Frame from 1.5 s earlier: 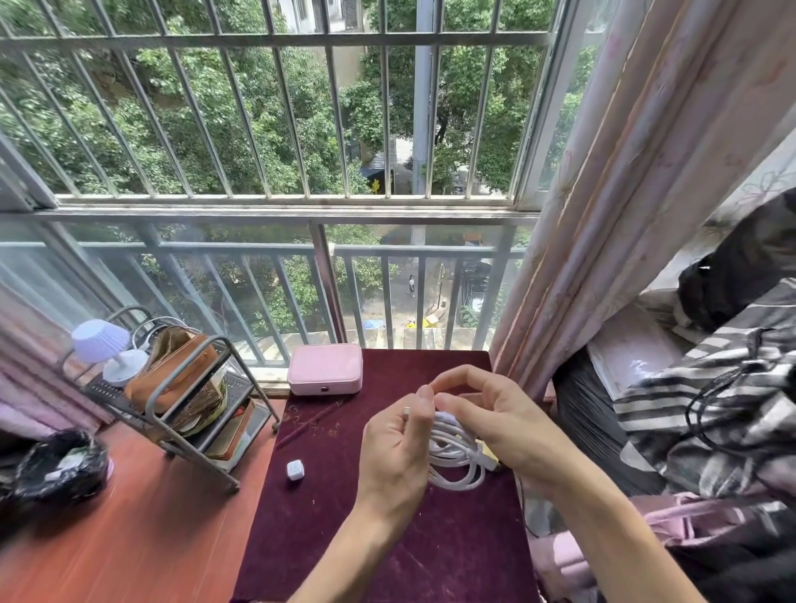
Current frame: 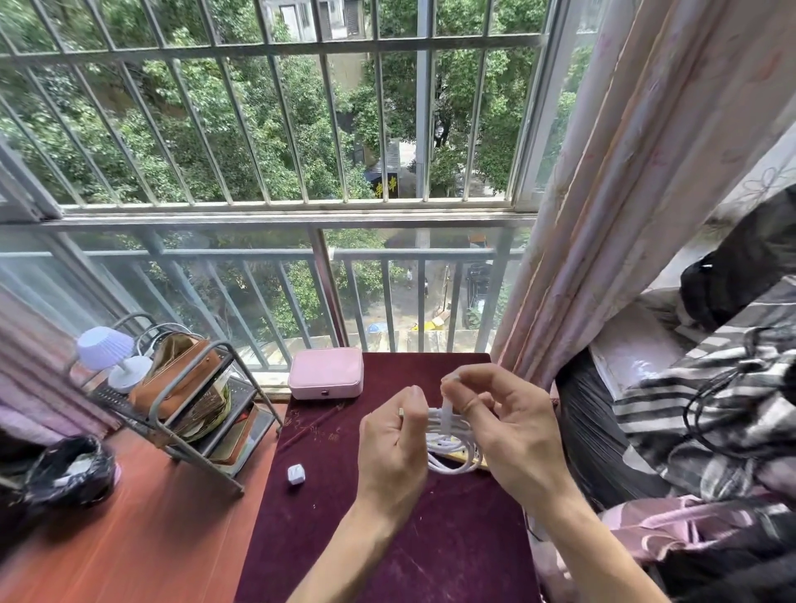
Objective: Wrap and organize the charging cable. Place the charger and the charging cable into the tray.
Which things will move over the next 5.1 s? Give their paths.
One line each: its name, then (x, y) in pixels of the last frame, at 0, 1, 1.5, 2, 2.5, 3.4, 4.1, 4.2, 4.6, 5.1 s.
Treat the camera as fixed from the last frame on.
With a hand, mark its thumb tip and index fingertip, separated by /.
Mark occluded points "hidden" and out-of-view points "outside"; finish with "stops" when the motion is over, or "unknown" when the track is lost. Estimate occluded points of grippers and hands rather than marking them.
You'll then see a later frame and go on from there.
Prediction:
coiled white charging cable: (450, 441) (460, 467) (460, 492) (449, 473) (409, 461) (409, 521) (444, 558) (447, 558) (410, 549) outside
small white charger cube: (296, 474) (296, 474) (296, 474) (296, 474) (296, 474) (296, 468) (324, 524) (319, 546) outside outside
left hand: (419, 387)/(421, 438) (442, 399)/(434, 451) (435, 423)/(454, 475) (406, 433)/(440, 466) (383, 453)/(400, 477) (306, 465)/(279, 474) (335, 529)/(337, 533) (328, 549)/(330, 554) outside outside
right hand: (446, 386)/(445, 387) (447, 412)/(416, 441) (432, 463)/(436, 484) (446, 477)/(438, 466) (409, 467)/(399, 477) (410, 528)/(410, 533) (453, 566)/(449, 569) (454, 565)/(449, 568) (420, 555)/(427, 566) outside

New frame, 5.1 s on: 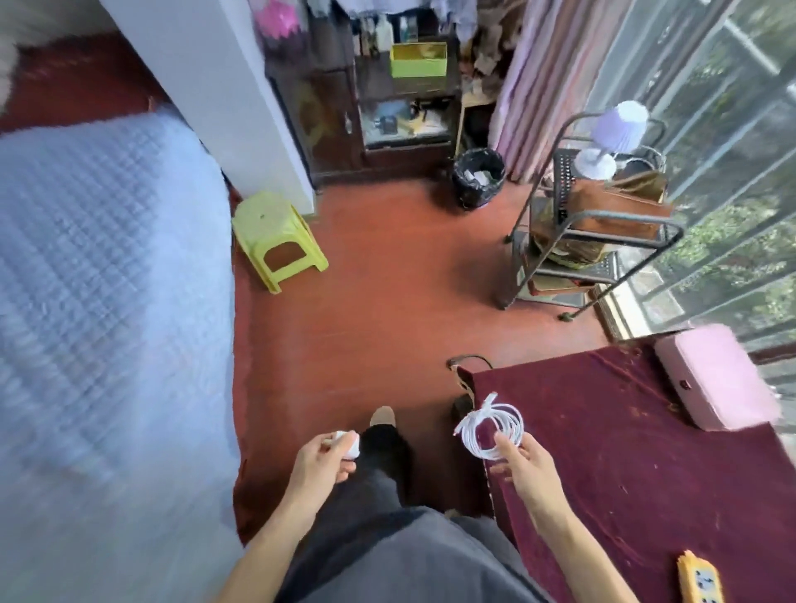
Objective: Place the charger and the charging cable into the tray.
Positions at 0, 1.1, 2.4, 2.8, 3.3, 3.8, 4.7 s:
coiled white charging cable: (490, 428) (461, 150) (467, 3) outside (430, 8) (430, 50) (428, 53)
small white charger cube: (348, 444) (365, 155) outside outside outside (394, 17) (398, 27)
left hand: (351, 435)/(345, 441) (368, 151)/(366, 160) outside/(397, 5) outside outside (398, 19)/(395, 24) (402, 28)/(398, 34)
right hand: (497, 438)/(493, 444) (465, 152)/(461, 159) (470, 9)/(466, 12) outside (431, 2)/(437, 14) (432, 46)/(438, 56) (430, 49)/(440, 54)

